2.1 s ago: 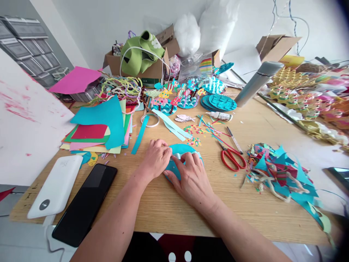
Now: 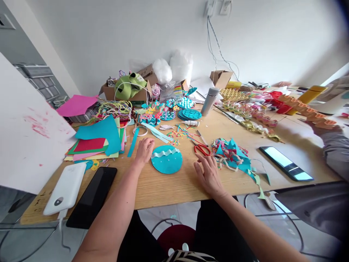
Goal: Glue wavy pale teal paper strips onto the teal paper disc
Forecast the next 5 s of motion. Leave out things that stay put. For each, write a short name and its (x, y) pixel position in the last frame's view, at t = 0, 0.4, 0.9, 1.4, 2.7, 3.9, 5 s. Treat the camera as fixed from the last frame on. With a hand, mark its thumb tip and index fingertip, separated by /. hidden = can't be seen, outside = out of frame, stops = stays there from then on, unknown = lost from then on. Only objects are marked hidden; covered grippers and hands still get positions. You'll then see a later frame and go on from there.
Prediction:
pale teal paper strip: hidden hidden (159, 132) (156, 130) (160, 138) (172, 154) (159, 160)
left hand: (153, 143)/(156, 143) (153, 142)/(156, 141) (150, 141)/(152, 137) (148, 142)/(151, 138) (152, 138)/(149, 139) (161, 152)/(161, 150) (148, 155)/(147, 155)
right hand: (197, 165)/(194, 155) (199, 163)/(196, 156) (164, 128)/(166, 128) (156, 132)/(157, 129) (166, 140)/(166, 137) (172, 153)/(172, 155) (161, 157)/(164, 160)

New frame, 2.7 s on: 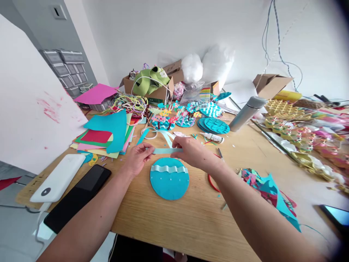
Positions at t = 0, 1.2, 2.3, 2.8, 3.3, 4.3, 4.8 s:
pale teal paper strip: (165, 151) (174, 179) (159, 176) stops
left hand: (155, 148)/(152, 148) (161, 172)/(163, 166) (148, 165)/(147, 164) (148, 168)/(145, 169) (136, 182)/(148, 176) (142, 183)/(153, 177) (143, 183)/(153, 178)
right hand: (173, 155)/(173, 150) (173, 180)/(175, 179) (163, 172)/(164, 178) stops

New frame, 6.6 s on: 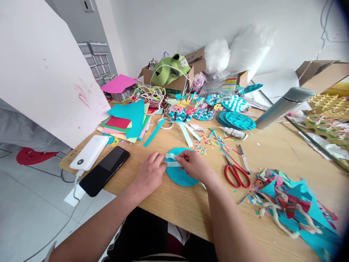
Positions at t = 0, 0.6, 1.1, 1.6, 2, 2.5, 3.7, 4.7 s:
pale teal paper strip: (174, 164) (179, 164) (191, 164) (199, 163) (196, 163) (198, 166) (198, 162) (194, 157)
small white glue bottle: (236, 133) (236, 133) (236, 133) (236, 133) (236, 133) (236, 133) (245, 126) (228, 170)
left hand: (162, 167)/(169, 166) (179, 166)/(186, 142) (179, 165)/(190, 148) (192, 164)/(198, 161) (196, 168)/(201, 159) (197, 167)/(202, 163) (195, 162)/(199, 160) (192, 156)/(195, 152)
right hand: (177, 158)/(176, 163) (184, 155)/(181, 158) (204, 172)/(205, 171) (214, 170)/(215, 171) (207, 171)/(207, 168) (205, 171)/(207, 171) (246, 134)/(251, 130) (221, 166)/(230, 169)

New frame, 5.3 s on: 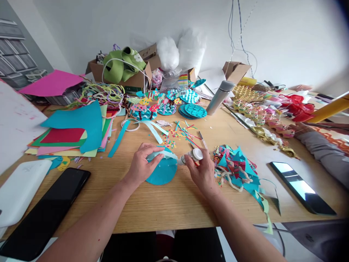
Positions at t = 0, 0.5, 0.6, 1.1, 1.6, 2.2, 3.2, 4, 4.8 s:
small white glue bottle: (192, 156) (191, 156) (192, 156) (192, 156) (194, 155) (193, 156) (202, 152) (190, 119) (194, 120)
right hand: (186, 156)/(193, 156) (185, 156)/(192, 156) (185, 155)/(192, 156) (186, 155)/(193, 156) (188, 154)/(195, 156) (187, 154)/(195, 156) (209, 144)/(207, 150) (188, 121)/(192, 118) (177, 159)/(182, 165)

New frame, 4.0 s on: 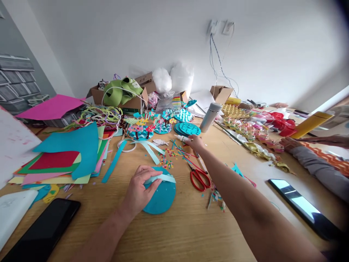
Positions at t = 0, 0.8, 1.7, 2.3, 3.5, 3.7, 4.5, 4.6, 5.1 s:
pale teal paper strip: (162, 177) (163, 179) (165, 183) (165, 184) (164, 184) (164, 185) (165, 185) (164, 185) (162, 183)
left hand: (160, 179)/(163, 174) (161, 181)/(164, 176) (162, 183)/(165, 180) stops
right hand: (183, 140)/(187, 137) (175, 183)/(181, 189) (174, 188)/(181, 194) (173, 188)/(181, 193) (176, 190)/(180, 194) (176, 190)/(180, 194) (184, 198)/(176, 188) (182, 198)/(175, 187) (179, 198)/(174, 190)

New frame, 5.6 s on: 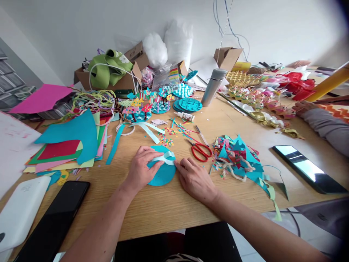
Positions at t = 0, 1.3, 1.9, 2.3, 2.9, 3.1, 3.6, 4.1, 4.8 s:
pale teal paper strip: (162, 159) (158, 159) (158, 159) (158, 159) (157, 159) (157, 160) (157, 159) (153, 160) (153, 160)
left hand: (164, 161)/(165, 155) (131, 182)/(142, 171) (131, 183)/(141, 170) (132, 183)/(141, 170) stops
right hand: (179, 170)/(175, 166) (180, 170)/(175, 165) (182, 171)/(175, 162) (181, 171)/(175, 167) (181, 171)/(174, 164) (182, 170)/(174, 165) (181, 170)/(174, 161) (158, 177)/(158, 158) (158, 176)/(157, 158)

